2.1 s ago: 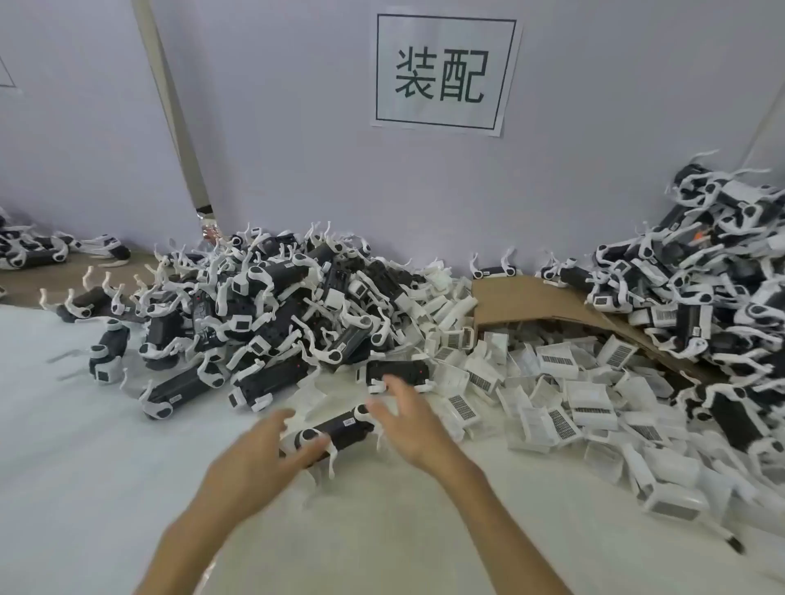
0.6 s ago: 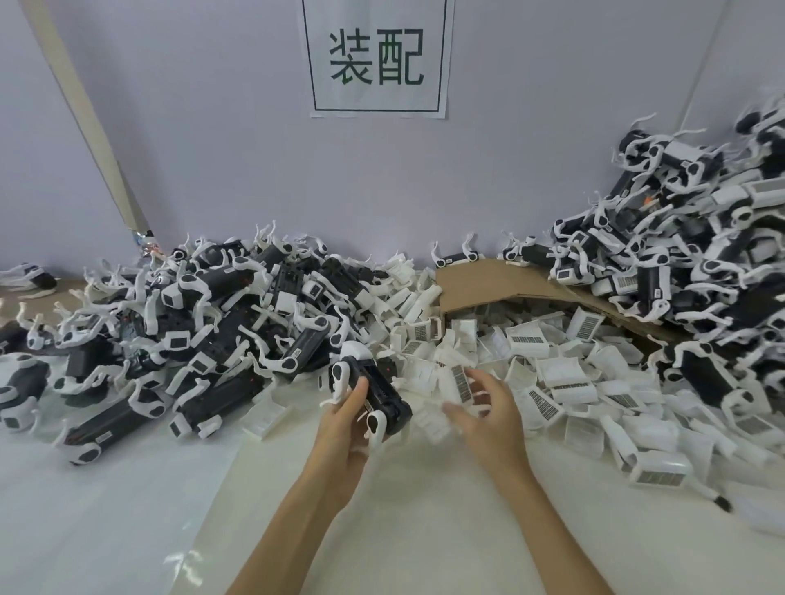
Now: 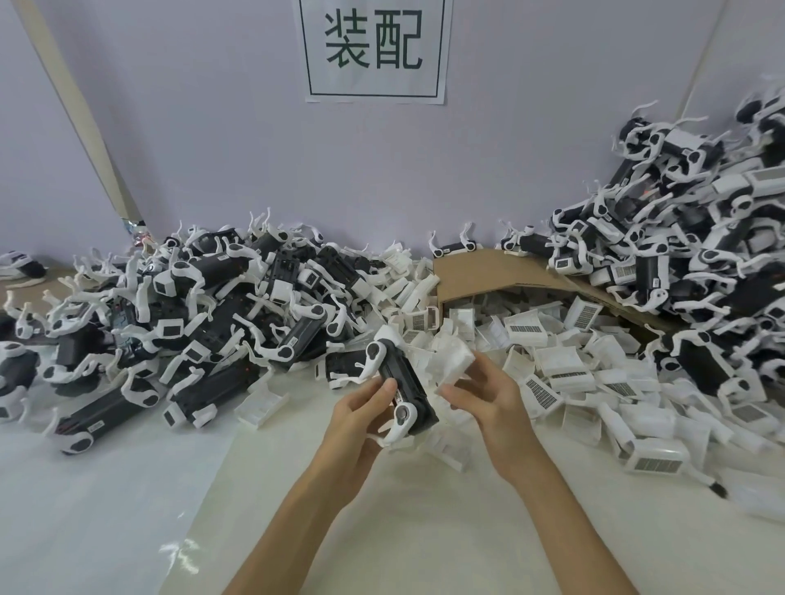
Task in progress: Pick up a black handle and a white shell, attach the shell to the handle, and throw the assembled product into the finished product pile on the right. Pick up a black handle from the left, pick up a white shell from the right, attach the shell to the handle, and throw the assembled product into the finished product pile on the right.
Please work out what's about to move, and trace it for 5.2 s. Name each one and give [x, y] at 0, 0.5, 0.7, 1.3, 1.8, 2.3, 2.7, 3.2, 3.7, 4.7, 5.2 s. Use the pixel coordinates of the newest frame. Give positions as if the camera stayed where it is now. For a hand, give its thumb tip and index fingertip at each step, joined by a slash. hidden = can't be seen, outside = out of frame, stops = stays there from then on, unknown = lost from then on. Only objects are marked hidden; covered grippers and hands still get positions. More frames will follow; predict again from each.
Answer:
black handle with white legs: [402, 385] [412, 393] [420, 397] [401, 386] [417, 383] [422, 379] [431, 392] [500, 342] outside hidden hidden
white shell with grille: [451, 362] [445, 374] [436, 378] [408, 374] [418, 379] [421, 384] [418, 394] [495, 339] hidden hidden hidden
black handle with white legs: [350, 363] [350, 363] [350, 363] [350, 363] [350, 363] [350, 363] [350, 363] [350, 363] [350, 363] [350, 363] [354, 381]
white shell with grille: hidden hidden hidden hidden hidden hidden hidden hidden hidden [457, 407] [488, 375]
left hand: [401, 382]/[411, 394] [410, 385]/[425, 394] [412, 386]/[431, 396] [401, 381]/[413, 379] [399, 384]/[421, 377] [428, 403]/[430, 364] [436, 408]/[432, 383] unknown
right hand: [438, 389]/[442, 353] [441, 386]/[440, 347] [442, 388]/[429, 351] [443, 413]/[407, 363] [424, 379]/[409, 369] [419, 381]/[413, 369] [429, 368]/[456, 318] [525, 312]/[513, 310] [532, 282]/[526, 266] [464, 426]/[452, 413] [489, 386]/[477, 367]

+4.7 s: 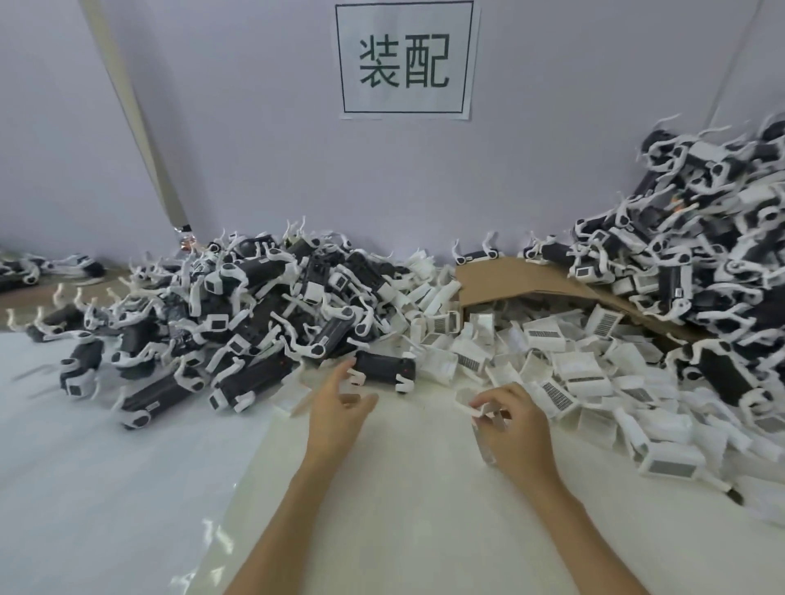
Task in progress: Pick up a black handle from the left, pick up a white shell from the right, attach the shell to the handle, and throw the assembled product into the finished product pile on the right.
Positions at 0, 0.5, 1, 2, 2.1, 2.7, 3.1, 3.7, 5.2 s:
black handle with white legs: [384, 368] [377, 377] [391, 388] [435, 409] [438, 412] [438, 411] [454, 399] [501, 387] [506, 396]
white shell with grille: [473, 404] [504, 373] [496, 396] [452, 383] [449, 398] [448, 404] [457, 393] [505, 385] [521, 383]
left hand: [373, 393]/[356, 358] [347, 390]/[339, 407] [348, 403]/[344, 395] [413, 392]/[410, 382] [417, 391]/[414, 382] [422, 385]/[419, 379] [421, 386]/[431, 392] [419, 381]/[436, 397] [404, 378]/[425, 385]
right hand: [480, 421]/[468, 408] [504, 382]/[494, 365] [484, 401]/[485, 384] [465, 396]/[456, 376] [459, 402]/[452, 378] [455, 394]/[443, 399] [461, 388]/[433, 388] [511, 366]/[481, 375] [544, 360]/[546, 374]

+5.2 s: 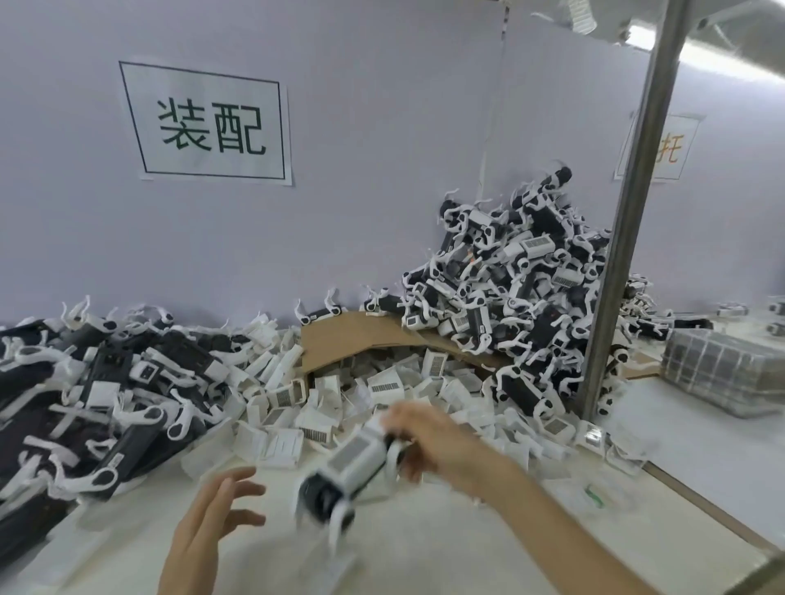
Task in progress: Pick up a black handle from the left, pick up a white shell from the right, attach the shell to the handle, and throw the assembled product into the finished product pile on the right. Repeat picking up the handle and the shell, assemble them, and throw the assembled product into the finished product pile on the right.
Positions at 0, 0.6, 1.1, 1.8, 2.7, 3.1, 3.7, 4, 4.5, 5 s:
black handle with white legs: [128, 451] [128, 451] [128, 451] [138, 488] [234, 488] [289, 515] [298, 524] [297, 522] [297, 503] [300, 498]
white shell with grille: hidden hidden [355, 485] [353, 470] [345, 471] [328, 502] [305, 511] [305, 508] [301, 505] [299, 503]
left hand: [228, 485]/[257, 485] [238, 498]/[243, 488] [49, 508]/[95, 492] [170, 495]/[147, 482] [239, 488]/[260, 491] [278, 506]/[308, 530] [282, 509]/[313, 540] [279, 506]/[321, 524] [266, 493]/[304, 503] [302, 520]/[307, 490]
right hand: [373, 427]/[378, 441] [400, 360]/[398, 347] [345, 510]/[324, 496] [346, 478]/[331, 463] [339, 460]/[325, 441] [322, 494]/[309, 470] [301, 507]/[300, 483] [303, 508]/[309, 470] [298, 496]/[296, 470] [288, 501]/[299, 462]

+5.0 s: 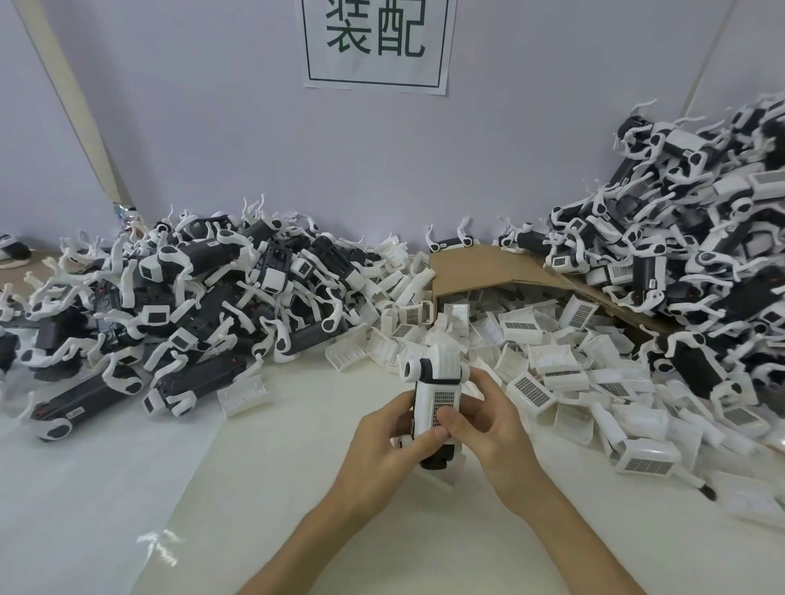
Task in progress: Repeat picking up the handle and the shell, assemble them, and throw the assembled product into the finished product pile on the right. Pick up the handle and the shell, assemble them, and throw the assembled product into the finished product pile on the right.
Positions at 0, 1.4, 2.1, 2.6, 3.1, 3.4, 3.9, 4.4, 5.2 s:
black handle with white legs: [199, 379] [199, 379] [199, 379] [199, 379] [309, 339] [389, 378] [428, 383] [416, 397] [424, 410]
white shell with grille: [442, 474] hidden [446, 472] [469, 433] [479, 421] [508, 447] [496, 470] [479, 486] [521, 419]

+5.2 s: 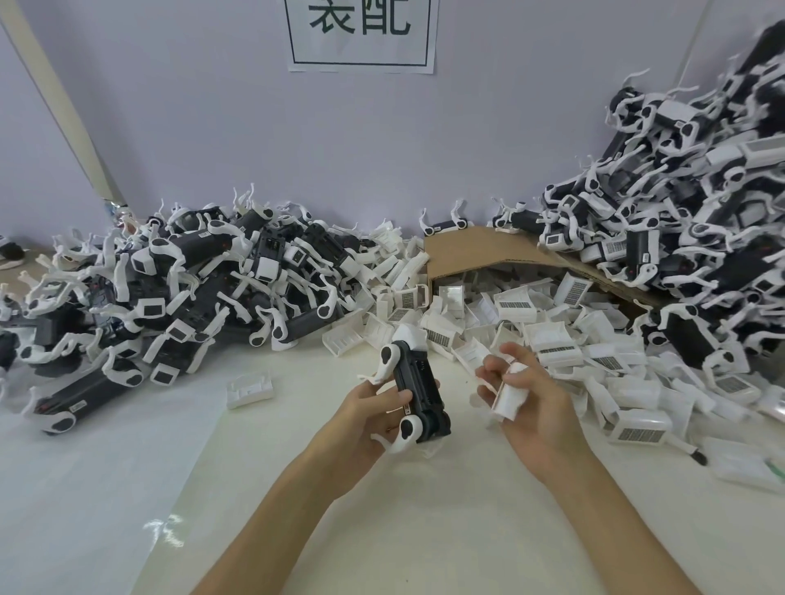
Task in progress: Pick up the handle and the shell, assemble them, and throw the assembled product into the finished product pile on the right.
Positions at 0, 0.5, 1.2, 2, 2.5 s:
black handle with white legs: [420, 390] [424, 394] [444, 409] [446, 395] [454, 400]
white shell with grille: [510, 391] [474, 388] [462, 401] [454, 389] [456, 395]
left hand: [415, 399]/[420, 375] [414, 397]/[423, 380] [441, 409]/[432, 386] [433, 392]/[442, 362] [447, 400]/[452, 367]
right hand: [501, 377]/[494, 350] [475, 383]/[463, 360] [464, 381]/[460, 351] [454, 366]/[417, 373] [454, 376]/[427, 387]

